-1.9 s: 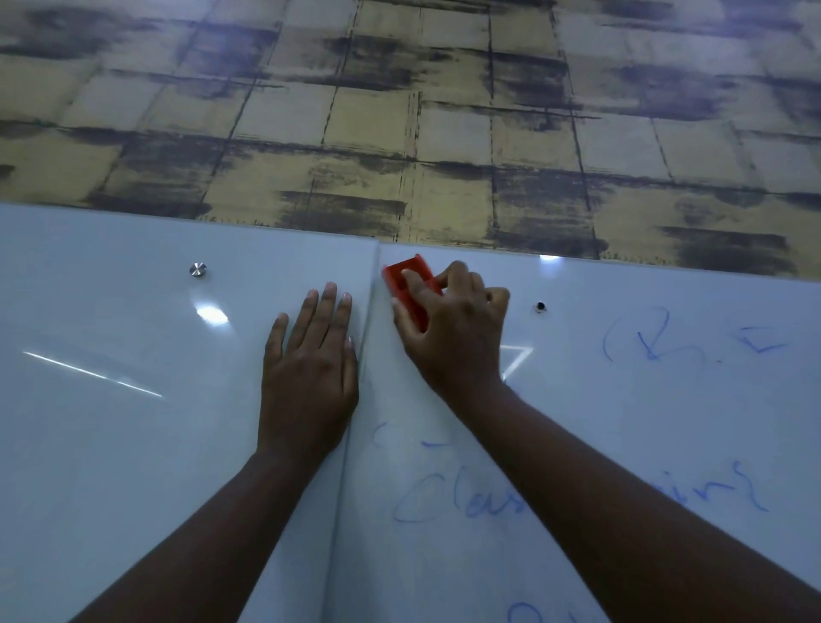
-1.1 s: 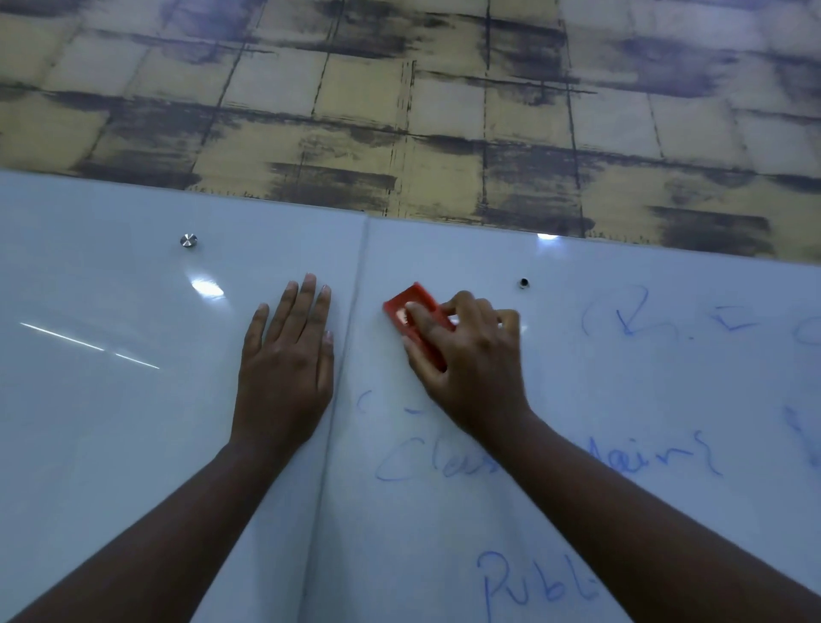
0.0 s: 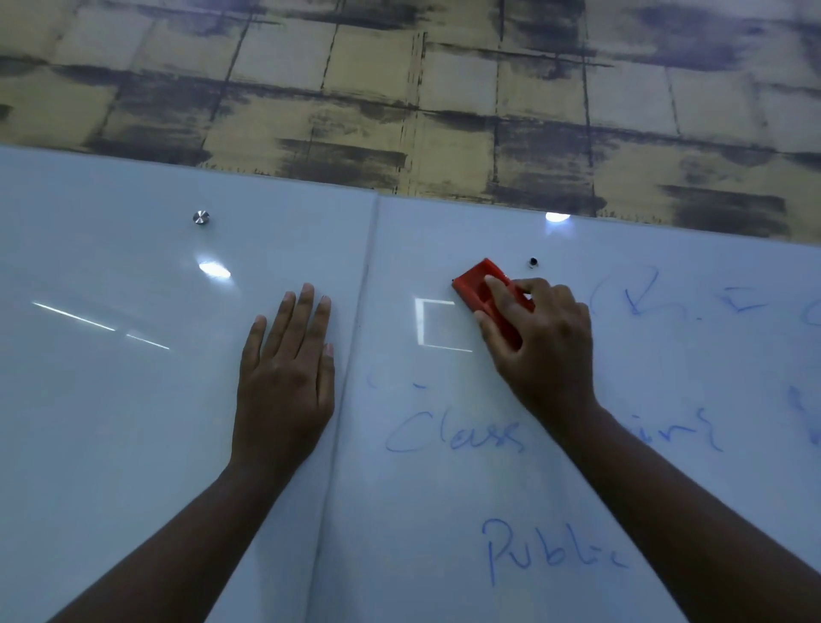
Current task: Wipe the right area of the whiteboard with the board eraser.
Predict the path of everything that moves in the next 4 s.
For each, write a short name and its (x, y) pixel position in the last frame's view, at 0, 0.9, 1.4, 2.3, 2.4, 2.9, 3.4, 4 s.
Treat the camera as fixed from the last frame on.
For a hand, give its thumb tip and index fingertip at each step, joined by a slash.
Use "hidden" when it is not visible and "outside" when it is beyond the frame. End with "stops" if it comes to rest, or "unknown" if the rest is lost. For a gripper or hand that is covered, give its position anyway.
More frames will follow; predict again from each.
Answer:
red board eraser: (495, 301) (506, 347) (391, 448) (390, 555) (421, 518) (430, 495) (472, 534) outside
left hand: (316, 348)/(312, 298) (310, 386)/(305, 331) (309, 412)/(301, 353) (297, 469)/(286, 406) (296, 473)/(286, 409) (292, 498)/(280, 433) (284, 535)/(271, 469) (280, 618)/(258, 541)
right hand: (490, 312)/(502, 278) (500, 361)/(512, 325) (395, 468)/(391, 427) (398, 570)/(384, 523) (425, 540)/(409, 488) (422, 540)/(438, 470) (471, 568)/(486, 493) outside

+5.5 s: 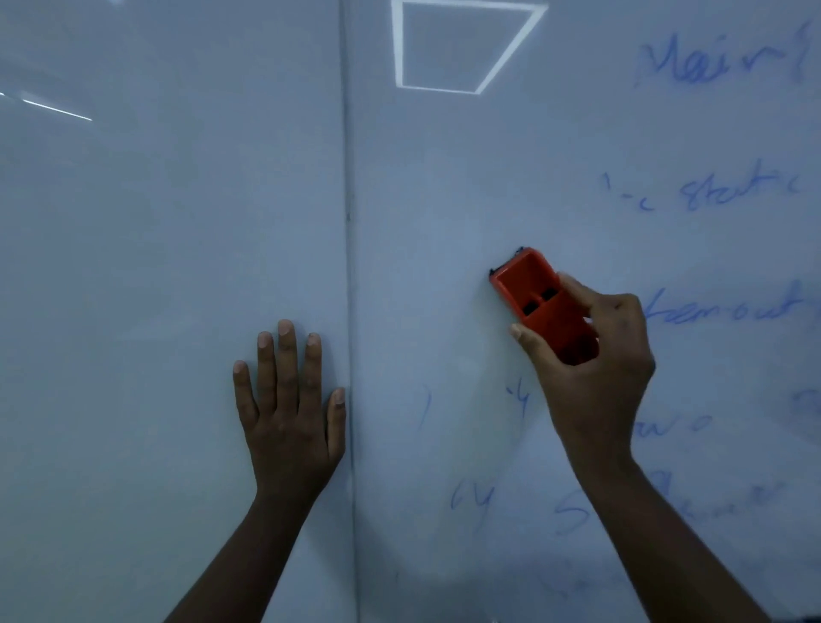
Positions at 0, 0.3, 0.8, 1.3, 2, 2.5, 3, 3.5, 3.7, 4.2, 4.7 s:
red board eraser: (545, 306) (401, 467) (537, 425) (413, 501) (472, 450) (558, 514) (427, 549) (487, 566) (481, 515) (434, 610) (442, 577)
left hand: (331, 384)/(300, 336) (336, 407)/(305, 358) (350, 458)/(319, 413) (346, 464)/(326, 423) (345, 476)/(323, 437) (345, 480)/(324, 442) (350, 486)/(332, 447) (355, 493)/(338, 455) (358, 495)/(340, 457) (362, 496)/(347, 459) (364, 505)/(352, 464)
right hand: (512, 333)/(564, 282) (406, 483)/(412, 442) (518, 431)/(567, 404) (404, 524)/(419, 477) (447, 477)/(486, 439) (550, 516)/(583, 505) (411, 580)/(442, 535) (499, 555)/(501, 565) (491, 509)/(494, 518) (437, 607)/outside (455, 570)/(448, 585)

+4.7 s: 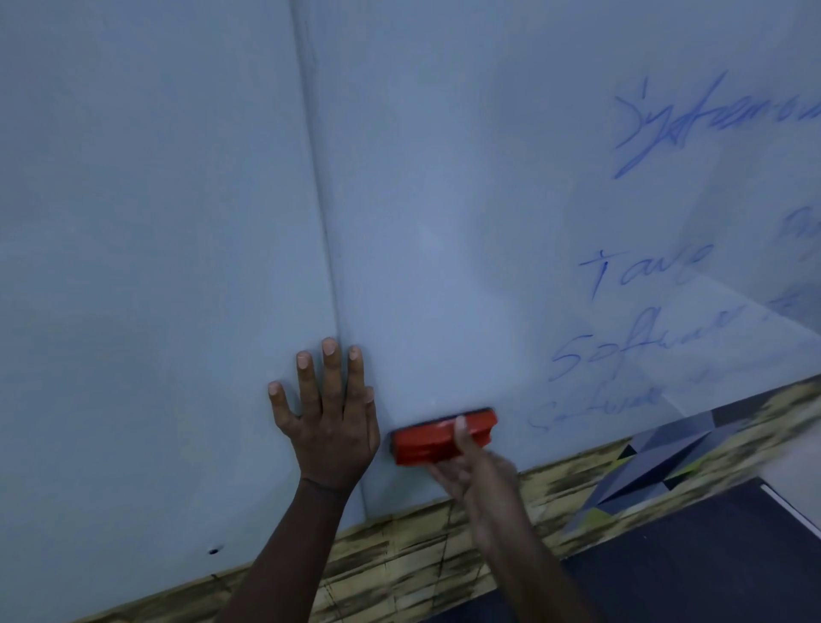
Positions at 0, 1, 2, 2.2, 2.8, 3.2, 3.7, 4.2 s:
red board eraser: (443, 437) (537, 457) (518, 405) (517, 440) (550, 424) (579, 426) (543, 394) (577, 425)
left hand: (356, 386)/(337, 346) (374, 402)/(357, 366) (389, 414)/(366, 379) (397, 416)/(386, 381) (487, 389)/(486, 348) (485, 389)/(488, 351) (488, 392)/(492, 355) (497, 400)/(494, 359)
right hand: (456, 428)/(448, 442) (550, 448)/(542, 458) (535, 394)/(525, 408) (534, 429)/(519, 442) (565, 419)/(556, 422) (598, 416)/(589, 418) (541, 394)/(553, 384) (597, 412)/(580, 430)

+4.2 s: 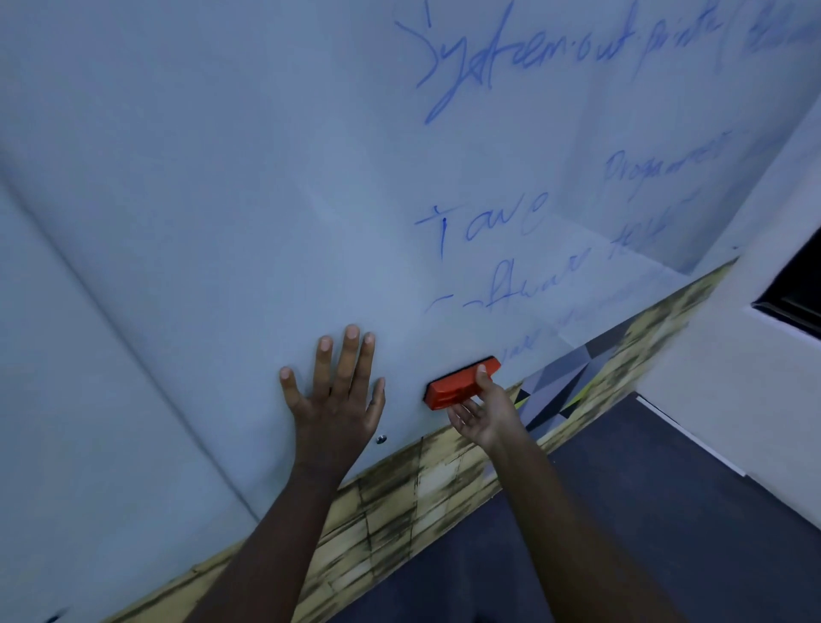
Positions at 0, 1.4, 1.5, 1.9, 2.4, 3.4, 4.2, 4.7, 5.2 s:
red board eraser: (460, 383) (511, 273) (473, 291) (433, 289) (496, 229) (550, 156) (545, 108) (372, 107) (581, 45)
left hand: (371, 374)/(355, 334) (309, 251)/(268, 187) (314, 256)/(277, 192) (318, 262)/(284, 200) (319, 265)/(286, 204) (319, 267)/(287, 208) outside outside (190, 2)/outside
right hand: (476, 367)/(464, 387) (505, 276)/(518, 259) (451, 313)/(472, 274) (431, 298)/(449, 247) (486, 228)/(499, 211) (546, 141)/(565, 126) (539, 91)/(560, 66) (338, 106)/(386, 63) (580, 10)/(595, 7)

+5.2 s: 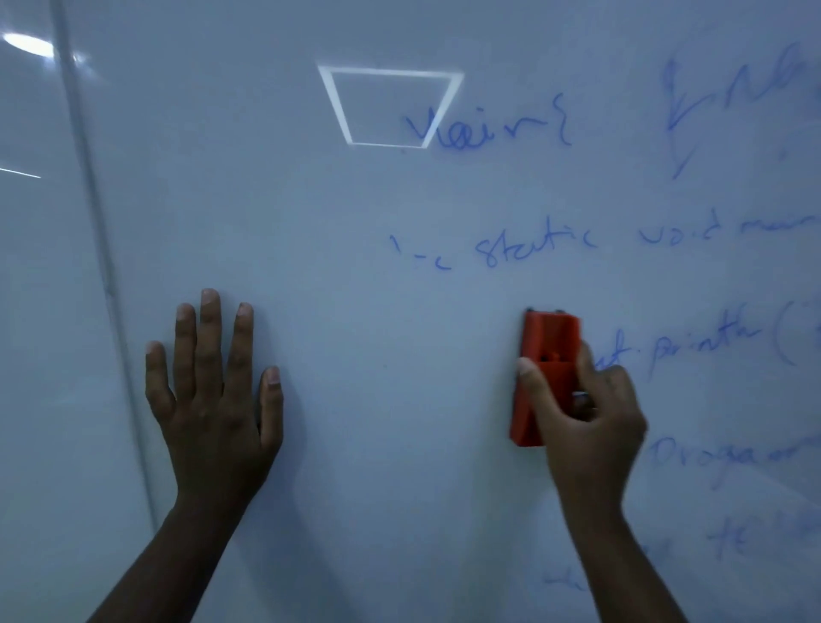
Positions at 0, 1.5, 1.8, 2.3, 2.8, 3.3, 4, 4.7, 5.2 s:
red board eraser: (546, 376) (456, 264) (375, 215) (605, 161) (331, 153) (579, 17) outside outside outside
left hand: (260, 369)/(226, 309) (271, 210)/(235, 127) (276, 212)/(241, 130) (273, 216)/(242, 135) (269, 206)/(238, 135) (268, 12)/outside (280, 27)/outside (278, 27)/outside (275, 37)/outside
right hand: (529, 362)/(566, 344) (421, 264)/(465, 231) (348, 221)/(393, 179) (584, 129)/(619, 131) (301, 174)/(343, 112) (558, 18)/outside outside outside outside

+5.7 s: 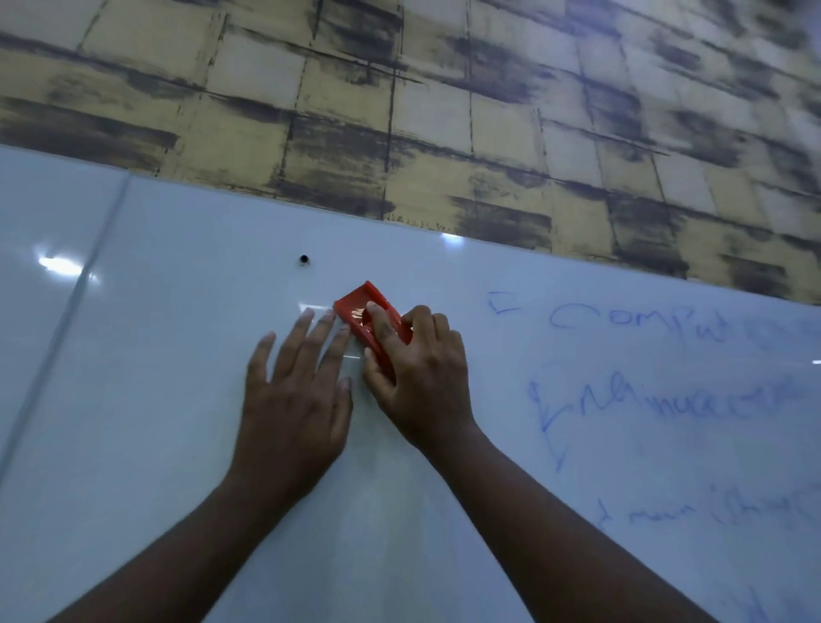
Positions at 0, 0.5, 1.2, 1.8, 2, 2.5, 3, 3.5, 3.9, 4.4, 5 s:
red board eraser: (375, 328) (547, 306) (417, 384) (531, 368) (589, 336) (509, 386) (614, 320) (519, 453) (646, 413) (528, 490) (647, 493)
left hand: (341, 378)/(333, 326) (378, 393)/(363, 336) (379, 416)/(362, 353) (432, 418)/(420, 356) (452, 412)/(441, 356) (453, 422)/(441, 364) (451, 428)/(441, 371) (450, 436)/(439, 375) (446, 452)/(436, 393) (444, 466)/(432, 404) (433, 519)/(420, 456)
right hand: (379, 345)/(391, 299) (539, 317)/(565, 292) (408, 411)/(427, 357) (534, 387)/(540, 343) (587, 346)/(602, 309) (509, 409)/(509, 362) (604, 327)/(627, 296) (518, 481)/(518, 428) (634, 428)/(652, 388) (526, 526)/(530, 469) (637, 511)/(654, 467)

